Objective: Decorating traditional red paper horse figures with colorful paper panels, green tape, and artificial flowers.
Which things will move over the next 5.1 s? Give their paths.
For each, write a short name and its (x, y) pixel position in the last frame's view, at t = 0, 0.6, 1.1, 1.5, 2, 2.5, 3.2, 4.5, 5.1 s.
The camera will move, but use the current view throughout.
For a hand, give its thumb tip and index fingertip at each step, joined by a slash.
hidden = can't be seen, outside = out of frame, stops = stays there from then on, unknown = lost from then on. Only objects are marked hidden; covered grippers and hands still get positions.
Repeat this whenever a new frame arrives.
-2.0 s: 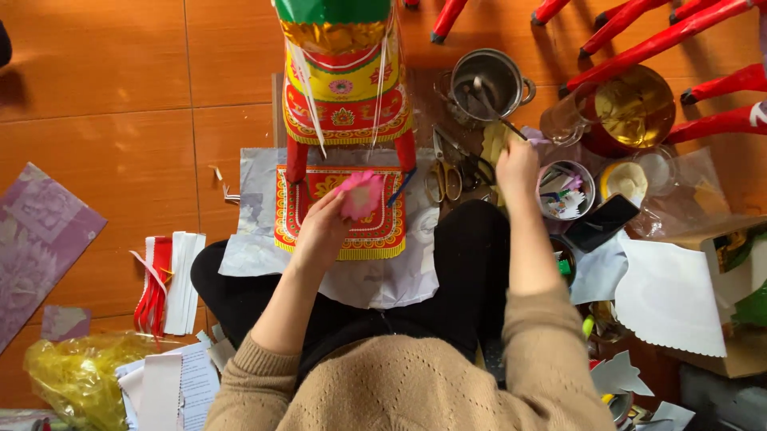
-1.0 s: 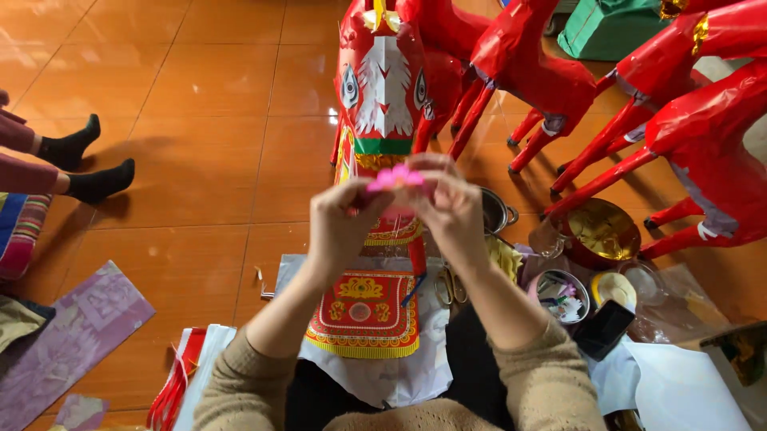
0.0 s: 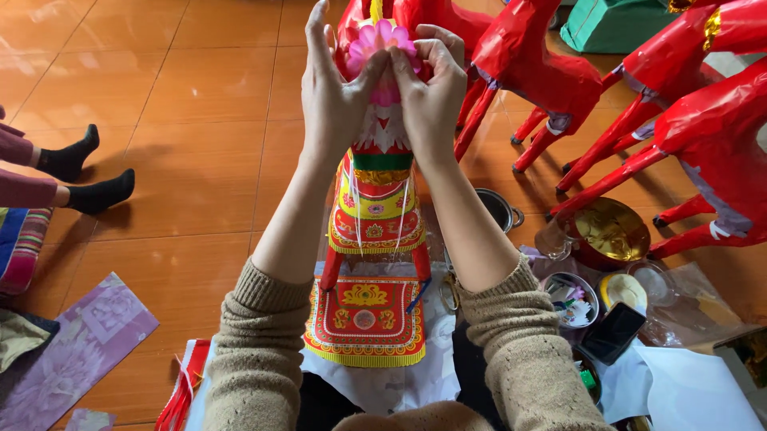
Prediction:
pink paper flower: (382, 57) (379, 64) (378, 62) (377, 65) (379, 68) (391, 89) hidden hidden hidden
decorated red paper horse: (379, 177) (379, 177) (379, 177) (379, 177) (379, 177) (376, 180) (338, 214) (110, 336) (65, 373)
left hand: (385, 53)/(326, 3) (376, 57)/(324, 11) (367, 86)/(322, 25) (364, 87)/(324, 30) (342, 99)/(309, 51) (345, 275)/(326, 254) (322, 281)/(305, 275) (144, 357)/(123, 359) (118, 423)/outside
right hand: (392, 47)/(398, 57) (392, 52)/(412, 40) (406, 96)/(397, 83) (412, 75)/(397, 64) (442, 119)/(421, 119) (410, 267)/(421, 247) (367, 277)/(376, 274) (385, 331)/(386, 308) (375, 340)/(374, 316)

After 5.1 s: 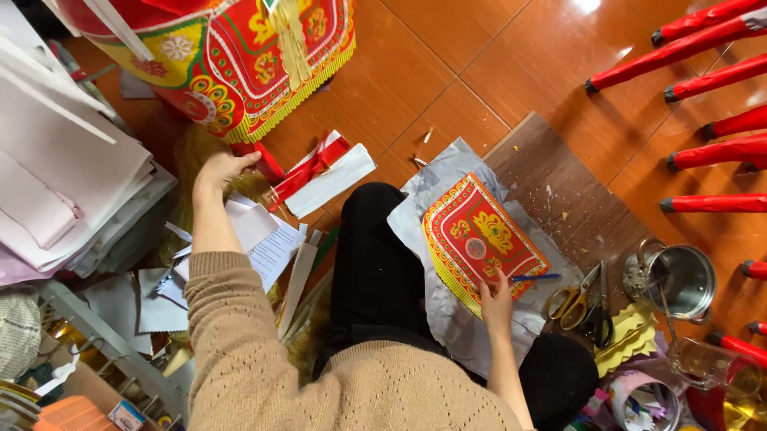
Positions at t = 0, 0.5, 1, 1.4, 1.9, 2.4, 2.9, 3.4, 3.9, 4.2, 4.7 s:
decorated red paper horse: (240, 60) (227, 15) (247, 27) stops
plain red paper horse: hidden hidden hidden outside outside outside (762, 181) (722, 166) outside outside outside
long glue brush: (666, 314) (666, 314) (666, 314) (666, 314) (666, 314) (666, 314) (668, 290) (659, 286) (640, 304) (738, 263) (717, 144)
left hand: (273, 157)/(246, 144) (332, 166)/(324, 158) (489, 214)/(477, 214) (489, 216)/(476, 215) (486, 204)/(475, 209) (489, 186)/(493, 164) (474, 186)/(479, 161) (475, 181)/(462, 154) (480, 188)/(481, 156) (488, 176)/(488, 154) (491, 180)/(483, 162)
right hand: (482, 283)/(497, 265) (497, 276)/(505, 266) (691, 103)/(683, 115) outside (626, 100)/(646, 95) (525, 199)/(563, 175) (666, 296)/(671, 299) (676, 304)/(665, 295) (682, 343)/(690, 326) (730, 352)/(754, 324) (702, 260)/(741, 230)

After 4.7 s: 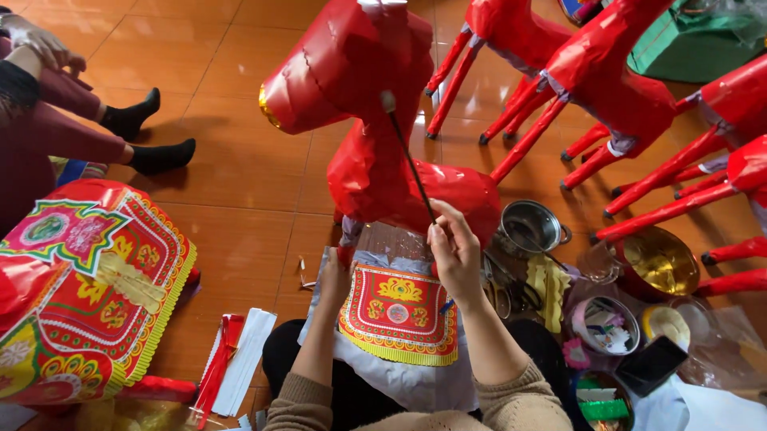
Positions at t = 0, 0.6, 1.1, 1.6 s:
long glue brush: (411, 165) (394, 161) (433, 273) (492, 249)
right hand: (433, 228)/(428, 202) (428, 222)/(424, 200) (428, 277)/(420, 275) (479, 275)/(472, 276)

